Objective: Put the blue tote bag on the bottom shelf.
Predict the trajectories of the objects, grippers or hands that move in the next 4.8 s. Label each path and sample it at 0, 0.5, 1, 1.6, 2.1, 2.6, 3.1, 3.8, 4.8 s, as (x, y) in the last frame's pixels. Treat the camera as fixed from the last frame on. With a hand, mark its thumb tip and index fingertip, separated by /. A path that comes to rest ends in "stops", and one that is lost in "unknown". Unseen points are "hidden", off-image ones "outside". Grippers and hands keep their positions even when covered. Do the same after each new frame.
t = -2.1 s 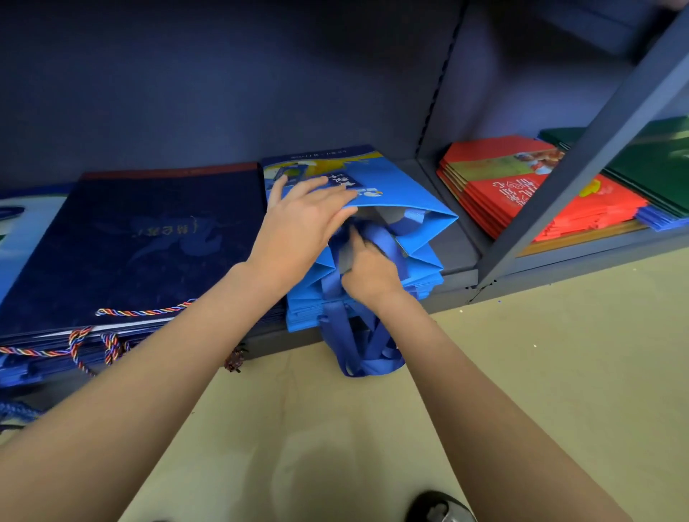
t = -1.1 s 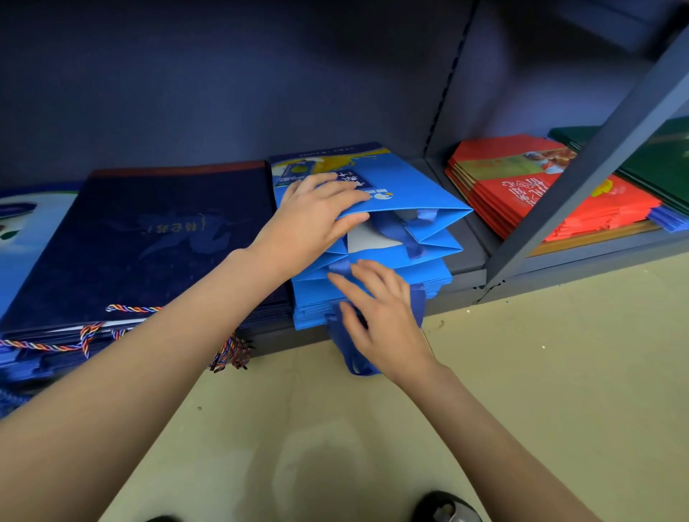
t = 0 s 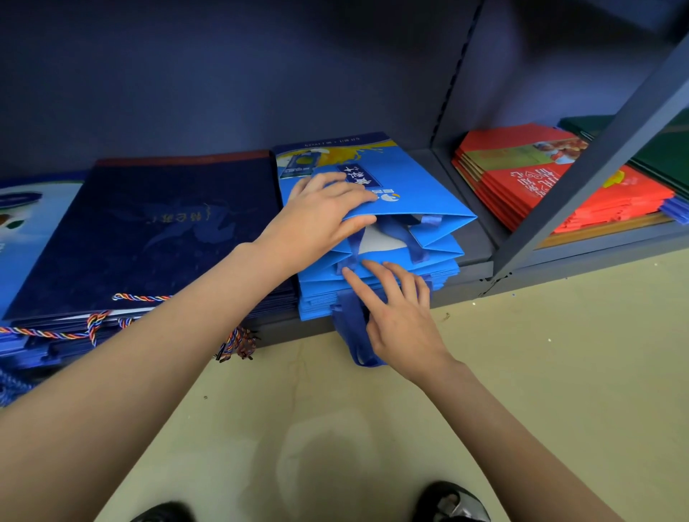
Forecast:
stack of bright blue tote bags: (364, 198) (357, 206) (354, 212) (357, 212) (368, 207) (362, 212) (368, 203) (372, 196) (371, 191)
left hand: (370, 215)/(374, 190) (361, 275)/(367, 237) (357, 290)/(366, 251) (358, 284)/(367, 243) (359, 242)/(397, 232) (348, 293)/(379, 265) (323, 238)/(374, 228) (310, 237)/(362, 224) (353, 244)/(365, 200)
right hand: (382, 321)/(353, 272) (406, 315)/(386, 293) (417, 278)/(411, 260) (415, 297)/(435, 285) (425, 275)/(447, 254) (416, 277)/(447, 272) (437, 281)/(447, 279) (457, 281)/(419, 245) (391, 288)/(408, 281)

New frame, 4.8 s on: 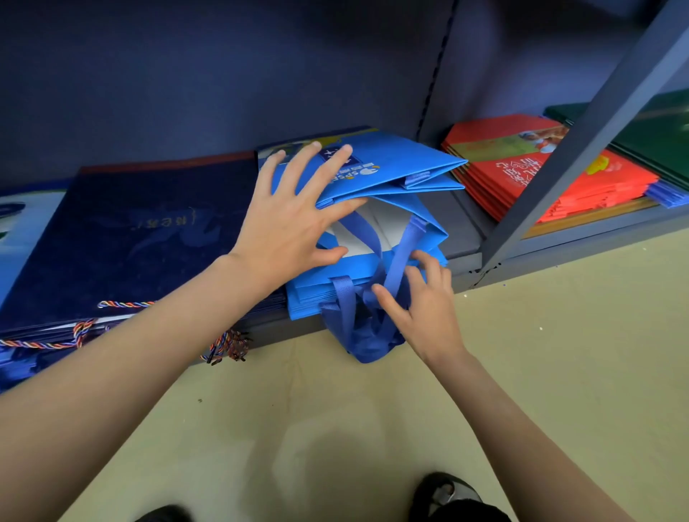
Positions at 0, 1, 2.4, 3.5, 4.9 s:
left hand: (337, 241)/(347, 197) (330, 266)/(348, 216) (320, 261)/(352, 193) (324, 264)/(346, 202) (322, 265)/(349, 204)
right hand: (377, 284)/(395, 276) (424, 284)/(429, 273) (329, 255)/(335, 242) (383, 249)/(371, 241) (355, 264)/(344, 262)

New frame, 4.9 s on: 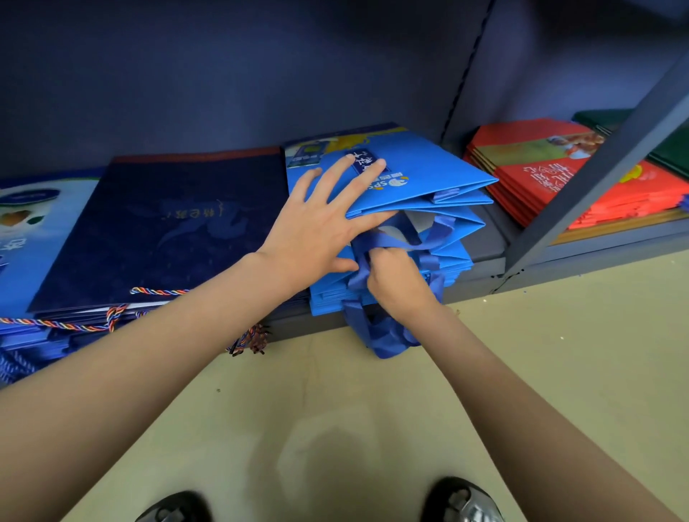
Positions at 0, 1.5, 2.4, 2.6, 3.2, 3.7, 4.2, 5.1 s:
stack of bright blue tote bags: (377, 189) (379, 193) (378, 195) (377, 193) (372, 197) (368, 198) (365, 201) (374, 199)
left hand: (348, 263)/(379, 203) (355, 262)/(386, 201) (353, 276)/(381, 224) (353, 275)/(378, 225) (357, 282)/(388, 252) (349, 276)/(395, 255) (332, 283)/(392, 266) (358, 264)/(365, 206)
right hand: (380, 263)/(368, 261) (367, 266)/(370, 267) (384, 319)/(404, 270) (413, 297)/(412, 278) (415, 300)/(408, 264) (442, 267)/(435, 237) (433, 278)/(426, 247) (432, 255)/(431, 206)

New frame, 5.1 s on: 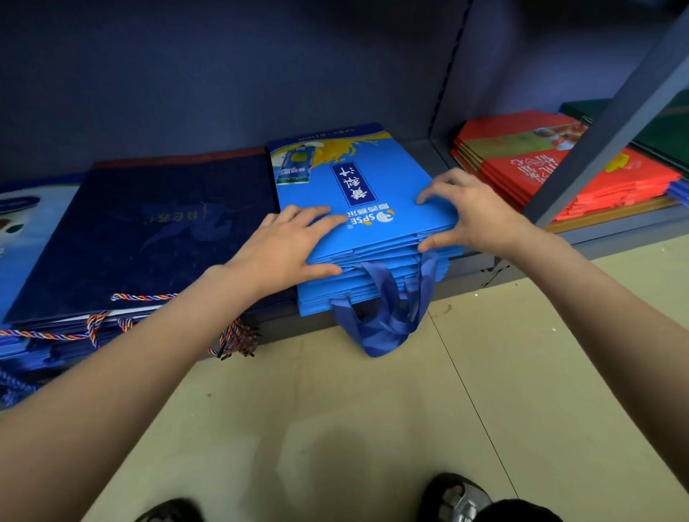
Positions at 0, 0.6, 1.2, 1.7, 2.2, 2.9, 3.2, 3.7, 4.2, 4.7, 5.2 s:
stack of bright blue tote bags: (357, 196) (360, 197) (350, 197) (358, 190) (360, 186) (358, 185) (359, 177) (359, 180) (357, 184) (353, 189) (356, 181)
left hand: (343, 262)/(348, 203) (342, 242)/(345, 199) (344, 247)/(339, 200) (357, 216)/(337, 188) (352, 216)/(333, 188) (340, 222)/(324, 203) (344, 191)/(323, 177) (340, 198)/(323, 182) (338, 222)/(322, 200) (335, 230)/(320, 208) (338, 211)/(320, 194)
right hand: (418, 250)/(416, 201) (384, 285)/(395, 270) (404, 229)/(389, 197) (409, 258)/(405, 235) (385, 326)/(384, 287) (367, 263)/(353, 251) (360, 280)/(342, 237) (429, 258)/(405, 245) (395, 285)/(408, 294) (374, 297)/(359, 276) (374, 235)/(357, 209)

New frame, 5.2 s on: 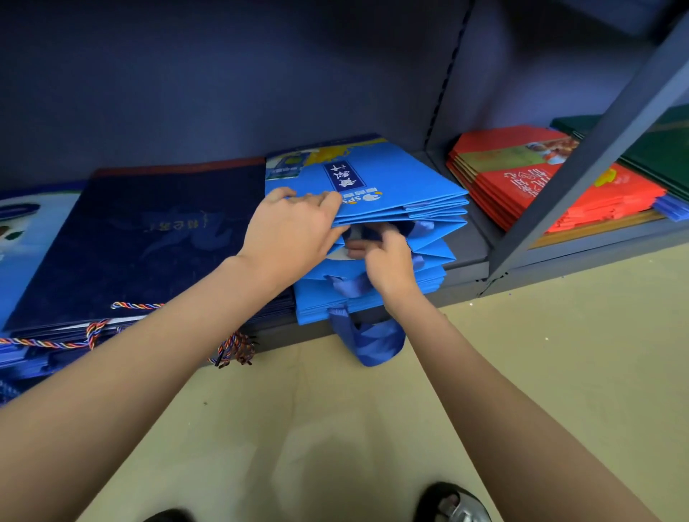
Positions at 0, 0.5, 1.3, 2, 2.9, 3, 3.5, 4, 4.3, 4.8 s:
stack of bright blue tote bags: (355, 194) (354, 197) (353, 204) (352, 205) (349, 204) (349, 205) (347, 206) (354, 200) stops
left hand: (337, 223)/(319, 205) (339, 229)/(321, 212) (338, 259)/(324, 226) (332, 256)/(319, 226) (358, 268)/(332, 214) (346, 275)/(335, 214) (322, 277)/(322, 232) (340, 239)/(325, 210) (348, 240)/(328, 214) (351, 256)/(332, 224)
right hand: (371, 246)/(355, 221) (366, 272)/(366, 272) (427, 309)/(410, 276) (436, 295)/(427, 255) (435, 241)/(428, 220) (434, 247)/(428, 225) (419, 251)/(428, 224) (436, 299)/(429, 253) (436, 302)/(430, 254) (395, 343)/(407, 288)

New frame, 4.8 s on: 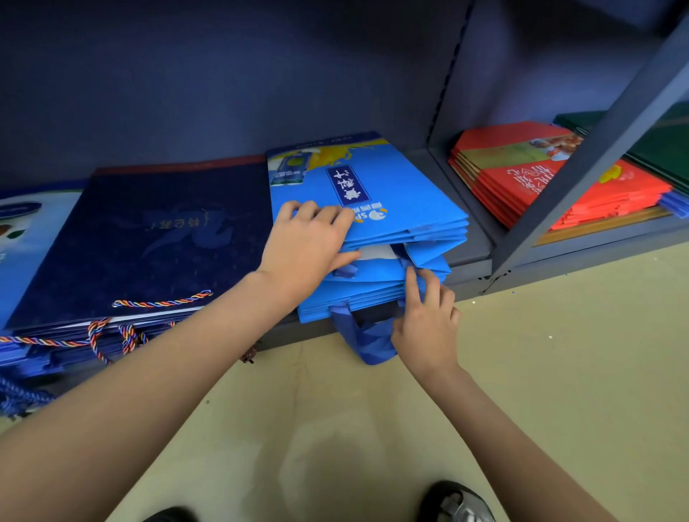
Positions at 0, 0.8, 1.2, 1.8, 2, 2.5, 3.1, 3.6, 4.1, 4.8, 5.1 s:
stack of bright blue tote bags: (355, 198) (353, 204) (346, 213) (346, 214) (348, 213) (357, 203) (347, 213) (353, 206) (348, 213) (362, 190) (360, 184)
left hand: (353, 253)/(334, 221) (347, 262)/(330, 224) (336, 302)/(334, 254) (322, 321)/(330, 268) (322, 323)/(337, 261) (326, 261)/(329, 213) (336, 309)/(335, 251) (327, 261)/(328, 215) (322, 290)/(323, 248) (329, 206)/(318, 175) (328, 195)/(313, 174)
right hand: (397, 341)/(409, 286) (374, 314)/(352, 271) (376, 339)/(364, 309) (418, 289)/(421, 266) (422, 274)/(430, 252) (425, 228)/(450, 194) (404, 284)/(419, 218) (382, 288)/(403, 277) (466, 267)/(462, 258) (368, 277)/(356, 252) (371, 289)/(372, 276)

